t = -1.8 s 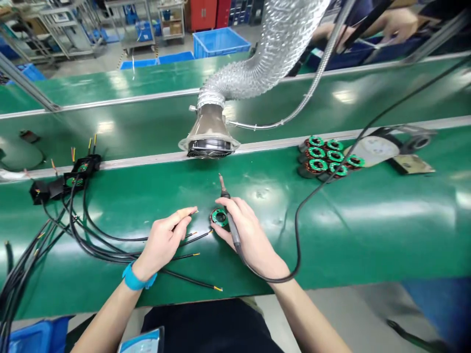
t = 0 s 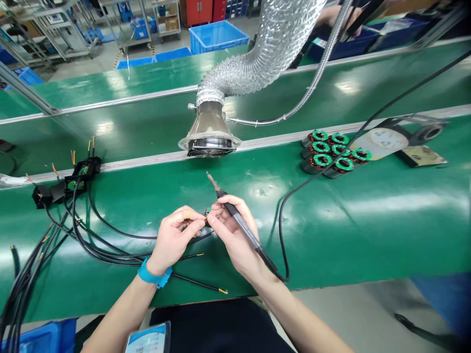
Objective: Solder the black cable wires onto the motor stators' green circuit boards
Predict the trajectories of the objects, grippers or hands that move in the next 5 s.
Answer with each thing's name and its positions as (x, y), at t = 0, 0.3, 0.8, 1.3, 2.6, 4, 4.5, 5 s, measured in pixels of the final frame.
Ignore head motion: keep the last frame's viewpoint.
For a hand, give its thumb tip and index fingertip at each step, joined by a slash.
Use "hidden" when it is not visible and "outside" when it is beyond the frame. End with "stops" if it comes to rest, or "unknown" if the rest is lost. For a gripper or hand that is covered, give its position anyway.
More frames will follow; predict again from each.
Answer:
soldering iron: (240, 220) (233, 223) (235, 228) (235, 235) (218, 221) (272, 254) stops
black cable with stripped wire ends: (116, 230) (115, 228) (116, 231) (121, 229) (113, 240) (118, 239) stops
left hand: (204, 221)/(204, 223) (198, 224)/(200, 235) (204, 222)/(202, 228) (206, 217)/(206, 222) (193, 212)/(195, 214) (202, 218)/(203, 222) stops
right hand: (209, 217)/(219, 203) (203, 225)/(214, 209) (208, 223)/(217, 215) (211, 221)/(221, 217) (200, 220)/(205, 212) (245, 234)/(233, 236) stops

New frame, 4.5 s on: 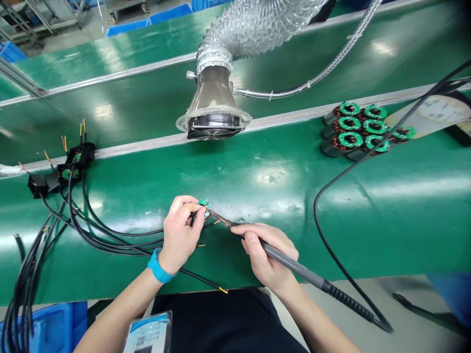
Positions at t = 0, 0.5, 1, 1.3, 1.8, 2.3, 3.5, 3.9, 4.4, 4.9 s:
soldering iron: (278, 255) (280, 254) (288, 249) (287, 244) (284, 232) (286, 227) (284, 220) (285, 223) (286, 222) (297, 222)
motor stator with green circuit board: (203, 210) (203, 210) (204, 210) (204, 209) (206, 208) (207, 207) (205, 205) (207, 204) (208, 204) (215, 202)
black cable with stripped wire ends: (114, 230) (115, 231) (116, 231) (116, 230) (117, 229) (119, 227) (121, 222) (123, 221) (123, 222) (124, 218)
right hand: (247, 229)/(234, 233) (249, 228)/(235, 231) (256, 226)/(240, 225) (254, 221)/(239, 224) (247, 214)/(235, 219) (250, 212)/(238, 223) (246, 206)/(235, 217) (246, 208)/(235, 219) (247, 207)/(237, 217) (262, 204)/(246, 214)

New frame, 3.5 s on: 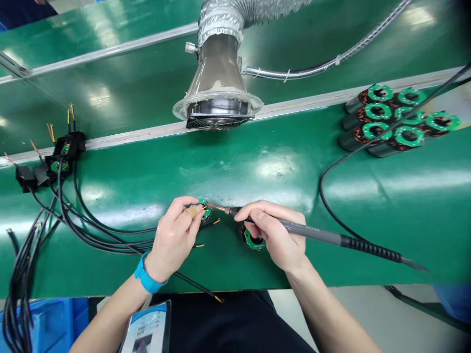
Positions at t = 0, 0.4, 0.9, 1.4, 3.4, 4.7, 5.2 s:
soldering iron: (293, 227) (294, 231) (295, 229) (309, 231) (274, 230) (295, 226) (297, 216)
motor stator with green circuit board: (203, 210) (206, 208) (209, 210) (218, 210) (20, 58) stops
motor stator with green circuit board: (253, 237) (253, 237) (253, 237) (253, 237) (255, 240) (270, 215) (266, 203)
black cable with stripped wire ends: (107, 227) (114, 225) (117, 227) (127, 227) (126, 171) (105, 178) (105, 178)
black cable with stripped wire ends: hidden hidden hidden hidden (133, 256) (117, 203) (111, 219)
left hand: (200, 213)/(203, 212) (200, 214)/(204, 213) (200, 214)/(204, 212) (199, 213)/(203, 210) (116, 126)/(117, 138) (177, 213)/(191, 208) (209, 192)/(208, 180)
right hand: (249, 209)/(236, 221) (249, 211)/(237, 222) (251, 210)/(238, 221) (268, 208)/(249, 218) (244, 232)/(258, 211) (264, 212)/(275, 194) (263, 202)/(275, 184)

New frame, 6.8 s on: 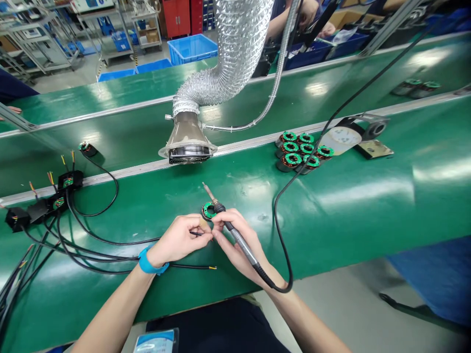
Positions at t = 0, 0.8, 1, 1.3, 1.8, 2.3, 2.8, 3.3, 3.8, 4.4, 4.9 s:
soldering iron: (235, 233) (222, 223) (217, 224) (249, 241) (267, 246) (265, 243) (267, 241) (267, 244) (269, 241) (278, 238) (269, 243)
motor stator with green circuit board: (209, 212) (206, 218) (205, 220) (204, 221) (204, 221) (204, 221) (204, 221) (204, 220) (205, 219) (205, 220) (204, 224)
black cable with stripped wire ends: (113, 242) (112, 251) (115, 248) (117, 248) (120, 246) (120, 245) (121, 244) (123, 242) (126, 239) (125, 233) (121, 229)
left hand: (215, 236)/(208, 241) (197, 216)/(198, 219) (202, 218)/(202, 221) (202, 220)/(203, 223) (202, 220)/(202, 224) (202, 219)/(202, 223) (202, 220)/(203, 224) (202, 219)/(203, 223) (203, 219)/(203, 224) (202, 219)/(202, 225) (202, 224)/(204, 229)
right hand: (216, 228)/(211, 223) (201, 225)/(207, 205) (201, 225)/(206, 204) (235, 229)/(230, 218) (251, 234)/(235, 234) (250, 230)/(236, 232) (254, 227)/(240, 229) (247, 229)/(233, 233) (249, 226)/(235, 232) (263, 225)/(247, 229) (248, 227)/(233, 234)

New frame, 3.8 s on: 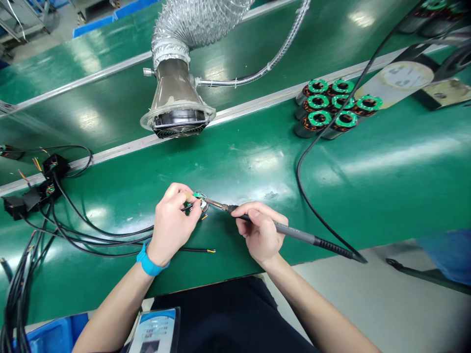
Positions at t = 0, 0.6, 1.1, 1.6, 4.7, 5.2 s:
soldering iron: (274, 227) (285, 223) (274, 229) (272, 230) hidden (295, 117)
motor stator with green circuit board: (199, 202) (199, 203) (198, 208) (198, 208) (145, 166) (100, 105)
black cable with stripped wire ends: (105, 232) (103, 226) (98, 222) (99, 217) (84, 222) hidden
left hand: (197, 202)/(198, 207) (196, 201)/(196, 208) (196, 208)/(199, 213) (196, 208)/(197, 213) (152, 174)/(139, 169) (104, 99)/(102, 114)
right hand: (249, 209)/(233, 217) (267, 208)/(247, 213) (248, 211)/(230, 218) (247, 212)/(229, 218) unknown

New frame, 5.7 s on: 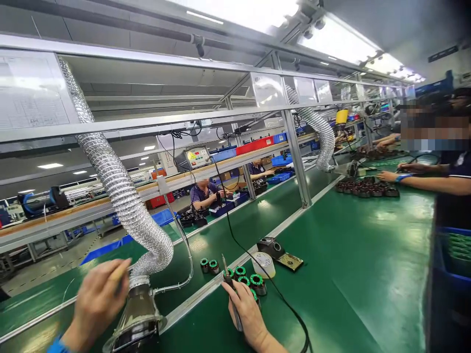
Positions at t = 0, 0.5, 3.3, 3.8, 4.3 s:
left hand: (122, 279)/(131, 262) (205, 178)/(200, 161) (200, 182)/(199, 166) (201, 181)/(200, 164) (203, 180)/(202, 164)

